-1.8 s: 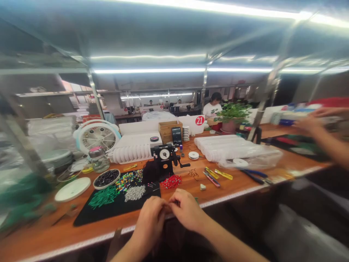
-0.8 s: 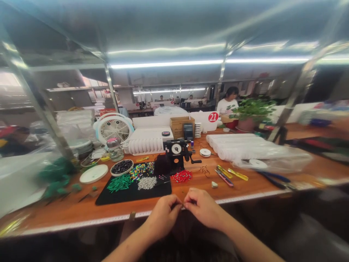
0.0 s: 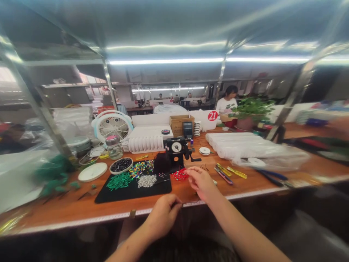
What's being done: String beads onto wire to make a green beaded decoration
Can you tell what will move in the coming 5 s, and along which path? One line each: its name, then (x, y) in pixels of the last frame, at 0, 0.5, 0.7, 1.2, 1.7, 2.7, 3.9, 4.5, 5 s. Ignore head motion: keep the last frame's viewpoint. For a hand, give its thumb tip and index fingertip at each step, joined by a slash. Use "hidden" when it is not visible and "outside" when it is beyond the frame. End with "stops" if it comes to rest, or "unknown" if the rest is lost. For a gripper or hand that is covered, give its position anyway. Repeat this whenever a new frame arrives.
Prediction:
thin wire with green and black beads: (188, 202) (196, 194) (195, 194) (177, 192) (179, 191) (184, 186) (183, 191) (176, 193) (175, 182)
left hand: (179, 205)/(181, 211) (179, 201)/(176, 203) (178, 200)/(175, 202) (177, 195)/(172, 198) (177, 197)/(173, 198) (172, 193)/(168, 196) (167, 189)/(173, 193) (172, 186)/(169, 188) (171, 188)/(169, 191)
right hand: (186, 172)/(187, 176) (181, 214)/(178, 223) (178, 224)/(174, 232) (184, 189)/(181, 191) (184, 187)/(183, 194) (181, 192)/(176, 189) (173, 176)/(172, 179) (172, 193)/(171, 198) (175, 190)/(171, 195)

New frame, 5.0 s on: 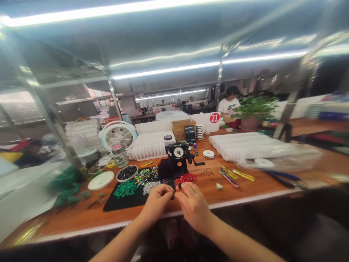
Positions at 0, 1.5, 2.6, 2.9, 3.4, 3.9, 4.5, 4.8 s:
thin wire with green and black beads: (178, 187) (173, 193) (168, 189) (170, 185) (170, 190) (170, 188) (179, 200) (170, 191)
left hand: (174, 194)/(173, 196) (169, 197)/(174, 200) (165, 187)/(165, 193) (167, 192)/(167, 196) (166, 194)/(168, 197) (166, 192)/(166, 197) (167, 194)/(169, 196) (166, 189)/(165, 195)
right hand: (179, 195)/(175, 200) (172, 181)/(169, 187) (169, 191)/(173, 196) (172, 193)/(167, 199) (169, 181)/(166, 184) (171, 196)/(167, 202) (171, 180)/(169, 184) (170, 197)/(171, 203)

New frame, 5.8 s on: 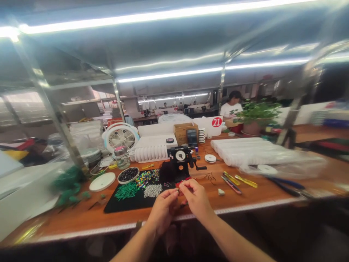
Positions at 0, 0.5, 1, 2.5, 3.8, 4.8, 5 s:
left hand: (179, 192)/(179, 193) (179, 195)/(178, 198) (180, 196)/(178, 200) (179, 195)/(177, 200) (178, 193)/(176, 197) (181, 197)/(180, 200) (181, 196)/(180, 200)
right hand: (180, 184)/(181, 190) (182, 184)/(183, 188) (182, 192)/(181, 196) (179, 189)/(180, 193) (183, 196)/(185, 197) (184, 198)/(187, 199) (185, 198)/(186, 199)

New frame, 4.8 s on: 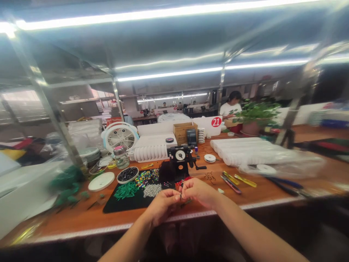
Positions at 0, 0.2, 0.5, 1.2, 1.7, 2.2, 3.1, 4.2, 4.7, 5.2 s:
thin wire with green and black beads: (182, 201) (183, 203) (189, 205) (185, 202) (183, 205) (179, 217) (173, 212) (175, 231) (170, 212) (174, 211)
left hand: (181, 196)/(179, 199) (181, 196)/(180, 200) (186, 199)/(181, 203) (184, 198)/(181, 202) (180, 193)/(177, 197) (178, 201)/(174, 204) (174, 215)/(172, 219) (181, 241)/(177, 243) (170, 212)/(168, 216) (165, 210)/(168, 211)
right hand: (184, 198)/(187, 198) (185, 198)/(186, 199) (186, 200)/(185, 199) (183, 189)/(182, 190) (179, 187)/(181, 191) (173, 194)/(178, 198) (174, 213)/(176, 215) (175, 232)/(179, 232) (170, 213)/(169, 218) (178, 212)/(176, 219)

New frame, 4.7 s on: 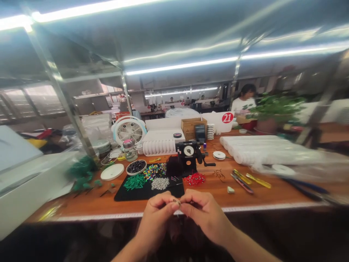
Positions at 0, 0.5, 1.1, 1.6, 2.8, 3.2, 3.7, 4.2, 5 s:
thin wire with green and black beads: (179, 205) (182, 204) (181, 208) (183, 210) (184, 215) (183, 216) stops
left hand: (178, 204)/(177, 208) (173, 202)/(176, 204) (178, 203)/(177, 219) (181, 209)/(180, 225) (184, 211)/(180, 228) (184, 210)/(175, 225) stops
right hand: (179, 205)/(178, 210) (187, 205)/(184, 212) (188, 210)/(183, 214) (186, 212)/(185, 224) (191, 219)/(186, 228) (190, 221)/(184, 219) (192, 220)/(188, 226) (190, 221)/(185, 220) (189, 220)/(186, 228)

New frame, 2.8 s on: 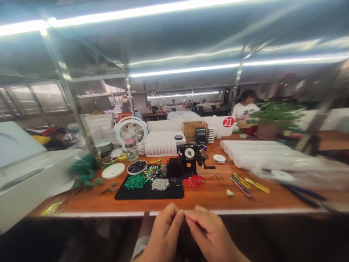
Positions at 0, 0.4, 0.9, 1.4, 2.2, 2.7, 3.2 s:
right hand: (190, 219)/(185, 226) (189, 220)/(183, 218) (191, 219)/(187, 225) (190, 220)/(185, 220) (188, 219)/(185, 227) (190, 219)/(185, 223) (189, 217)/(185, 226)

